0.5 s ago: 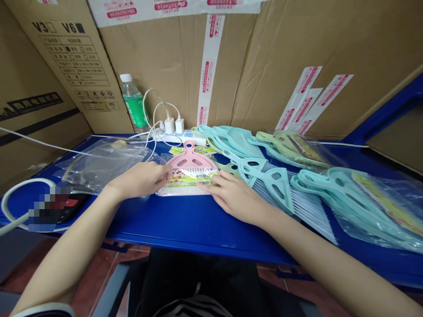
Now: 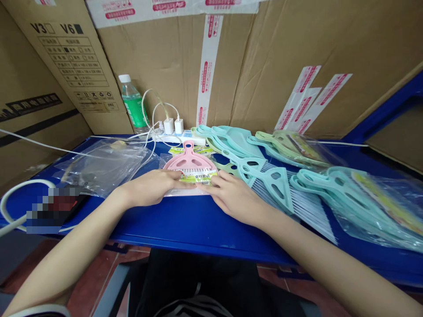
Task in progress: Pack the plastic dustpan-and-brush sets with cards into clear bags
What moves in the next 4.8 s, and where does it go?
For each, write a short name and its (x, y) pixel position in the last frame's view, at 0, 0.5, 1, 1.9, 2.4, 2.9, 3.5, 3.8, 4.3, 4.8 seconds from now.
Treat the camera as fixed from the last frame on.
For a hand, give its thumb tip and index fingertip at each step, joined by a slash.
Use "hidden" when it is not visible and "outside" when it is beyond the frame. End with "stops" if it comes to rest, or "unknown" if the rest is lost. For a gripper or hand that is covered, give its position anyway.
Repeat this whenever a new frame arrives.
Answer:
left hand: (164, 185)/(192, 190) (163, 183)/(181, 190) (154, 181)/(170, 192) (173, 184)/(195, 187) (166, 187)/(189, 189) (164, 181)/(179, 187) (166, 180)/(164, 189) (177, 184)/(176, 185) (173, 186)/(191, 188) (164, 181)/(181, 190)
right hand: (211, 192)/(194, 187) (218, 190)/(203, 189) (227, 187)/(217, 191) (210, 186)/(197, 183) (214, 188)/(203, 185) (216, 188)/(215, 190) (211, 190)/(207, 189) (209, 191)/(199, 182) (208, 190)/(201, 183) (214, 187)/(215, 191)

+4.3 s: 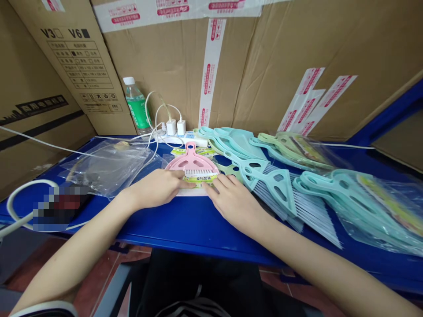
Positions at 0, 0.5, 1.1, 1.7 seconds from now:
left hand: (175, 186)/(193, 188) (167, 181)/(183, 191) (160, 179)/(173, 190) (165, 178)/(162, 188)
right hand: (210, 191)/(203, 184) (216, 188)/(217, 192) (220, 184)/(221, 193) (220, 184)/(222, 192)

